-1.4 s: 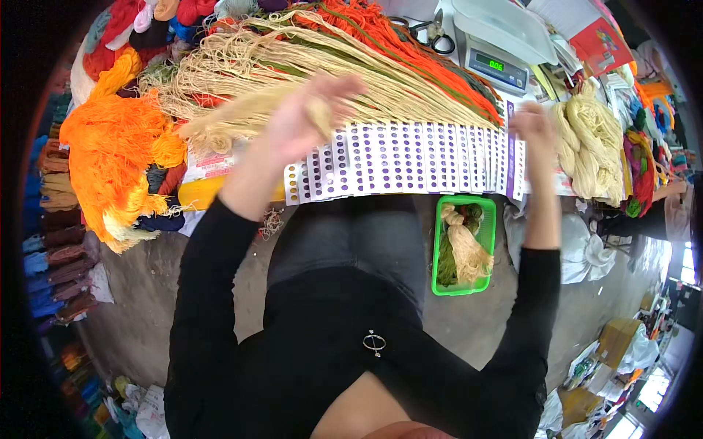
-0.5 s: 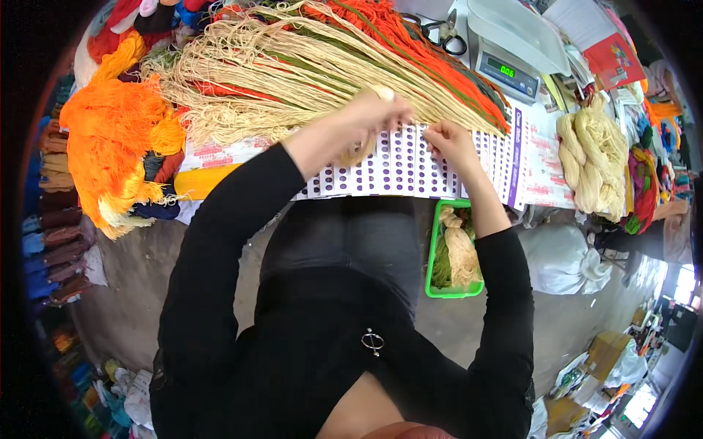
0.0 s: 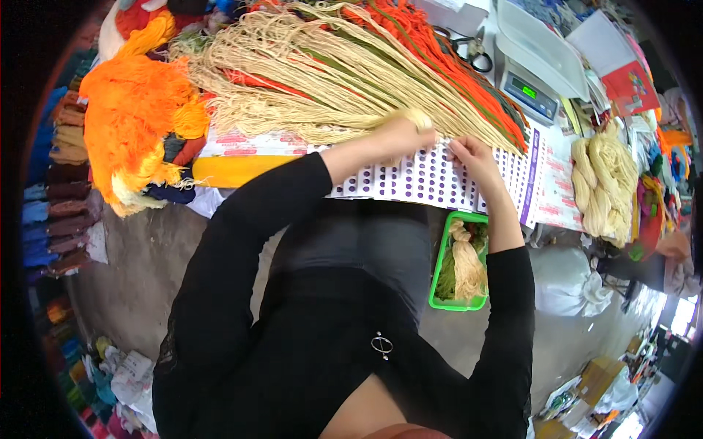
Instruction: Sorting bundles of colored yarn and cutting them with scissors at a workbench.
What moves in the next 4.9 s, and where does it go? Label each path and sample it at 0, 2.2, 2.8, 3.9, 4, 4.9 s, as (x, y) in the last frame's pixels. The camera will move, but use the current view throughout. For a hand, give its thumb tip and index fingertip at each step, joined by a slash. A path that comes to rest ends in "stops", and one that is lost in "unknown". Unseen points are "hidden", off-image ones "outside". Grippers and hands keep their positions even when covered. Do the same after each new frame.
beige thread bundle: (368, 123) (352, 130) (371, 125) (369, 132) (373, 130) (376, 134)
left hand: (429, 132)/(425, 137) (396, 111)/(429, 124) (415, 116)/(430, 131) (443, 137)/(448, 154) (450, 138)/(453, 154) (450, 147)/(451, 154)
right hand: (453, 141)/(450, 148) (416, 135)/(409, 137) (427, 147)/(422, 155) (468, 149)/(465, 152) stops

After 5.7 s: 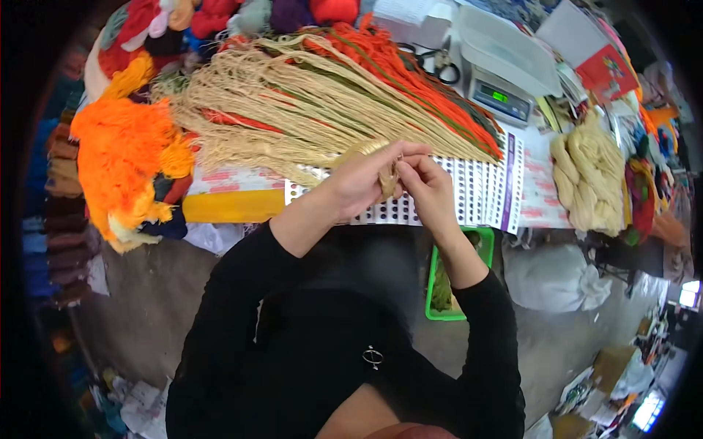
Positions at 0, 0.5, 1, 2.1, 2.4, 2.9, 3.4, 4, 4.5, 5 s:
beige thread bundle: (341, 158) (269, 158) (339, 152) (367, 156) (290, 140) (346, 130) (360, 147) (319, 102) (313, 149) (318, 161)
white and purple perforated thread card: hidden hidden (441, 193) (435, 196) (404, 180) (415, 185) (434, 192) (426, 194) hidden hidden
left hand: (398, 142)/(426, 153) (237, 105)/(244, 102) (424, 152)/(432, 167) (432, 168)/(429, 175) (268, 74)/(277, 76) (409, 174)/(405, 168) (416, 151)/(415, 150) (365, 86)/(357, 84) (307, 78)/(314, 90) (306, 93)/(315, 104)
right hand: (401, 168)/(395, 168) (594, 187)/(587, 190) (460, 166)/(457, 168) (447, 169)/(446, 173) (448, 166)/(445, 173) (461, 162)/(456, 165) (453, 167)/(451, 168) (438, 177)/(449, 168) stops

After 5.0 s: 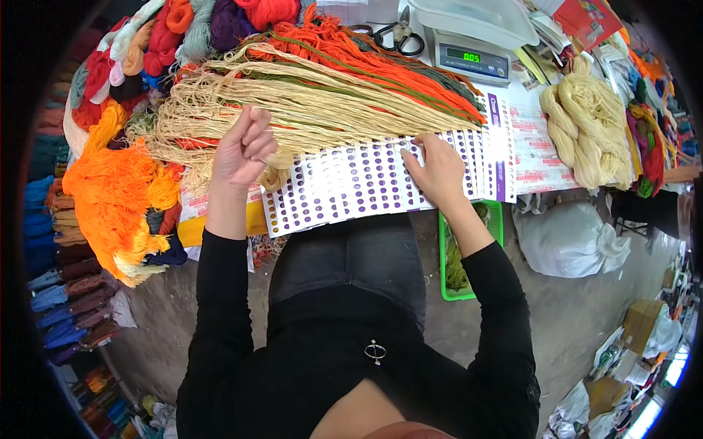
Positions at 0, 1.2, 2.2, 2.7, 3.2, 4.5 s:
beige thread bundle: (272, 170) (221, 158) (315, 176) (246, 161) (310, 150) (309, 138)
left hand: (245, 107)/(254, 115) (175, 102)/(181, 93) (375, 134)/(417, 148) (183, 136)/(192, 130) (397, 127)/(416, 143) (297, 82)/(305, 85)
right hand: (409, 153)/(421, 145) (422, 186)/(420, 168) (393, 169)/(390, 174) (605, 138)/(603, 148) (445, 140)/(442, 142) (433, 140)/(430, 146)

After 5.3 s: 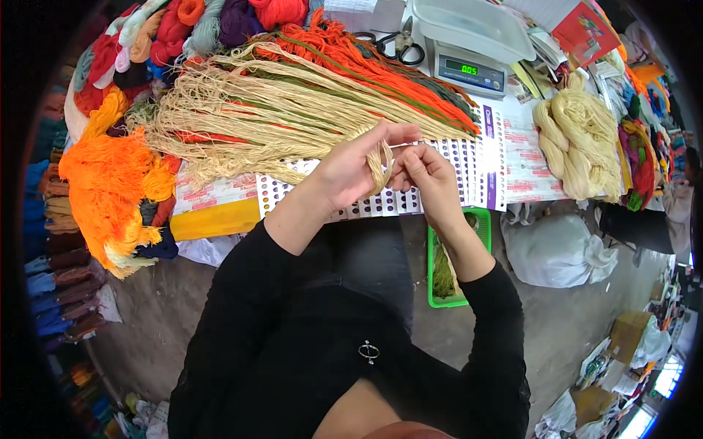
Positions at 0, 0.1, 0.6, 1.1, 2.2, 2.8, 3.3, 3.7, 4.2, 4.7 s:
beige thread bundle: (324, 150) (324, 152) (313, 157) (316, 148) (349, 136) (267, 131) (336, 145) (331, 145) (329, 144) (286, 154)
left hand: (383, 123)/(419, 134) (388, 128)/(421, 137) (264, 116)/(280, 123) (394, 125)/(412, 137) (425, 143)/(430, 143) (302, 97)/(318, 97) (407, 127)/(437, 139) (399, 121)/(431, 130) (386, 117)/(420, 123) (227, 108)/(238, 111)
right hand: (406, 155)/(399, 159) (404, 154)/(398, 157) (557, 141)/(553, 147) (472, 142)/(469, 137) (439, 148)/(437, 152) (435, 146)/(428, 148) (411, 155)/(406, 160) (421, 155)/(416, 161) (424, 157)/(420, 163) (604, 160)/(602, 166)

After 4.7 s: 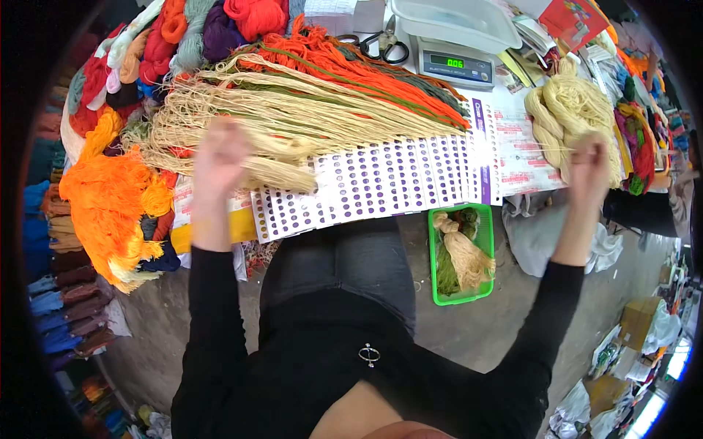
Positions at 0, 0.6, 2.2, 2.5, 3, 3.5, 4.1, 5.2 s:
beige thread bundle: (280, 159) (330, 151) (278, 131) (322, 148) (302, 158) (338, 142) (350, 130) (306, 131)
left hand: (219, 117)/(230, 120) (426, 134)/(436, 150) (316, 111)/(343, 109) (397, 128)/(429, 139) (255, 109)/(265, 112) (430, 129)/(442, 143) (444, 138)/(447, 142) (373, 117)/(395, 123)
right hand: (606, 149)/(604, 156) (450, 145)/(451, 152) (435, 143)/(429, 143) (414, 158)/(407, 162) (594, 160)/(590, 159) (475, 140)/(473, 138) (453, 141)/(453, 143) (432, 146)/(426, 147)

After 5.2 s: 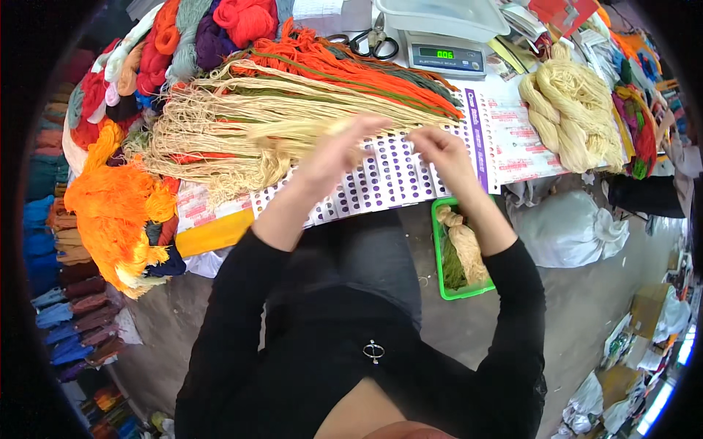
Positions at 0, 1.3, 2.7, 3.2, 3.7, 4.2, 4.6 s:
beige thread bundle: (291, 134) (337, 135) (272, 148) (324, 139) (270, 140) (347, 128) (354, 119)
left hand: (353, 114)/(377, 117) (433, 120)/(443, 135) (238, 92)/(247, 87) (398, 110)/(430, 125) (198, 81)/(219, 69) (449, 120)/(453, 136) (453, 128)/(456, 132)
right hand: (418, 137)/(413, 138) (456, 131)/(455, 135) (456, 125)/(450, 133) (422, 143)/(414, 149) (647, 199)/(647, 205) (464, 132)/(462, 134) (462, 128)/(460, 130)

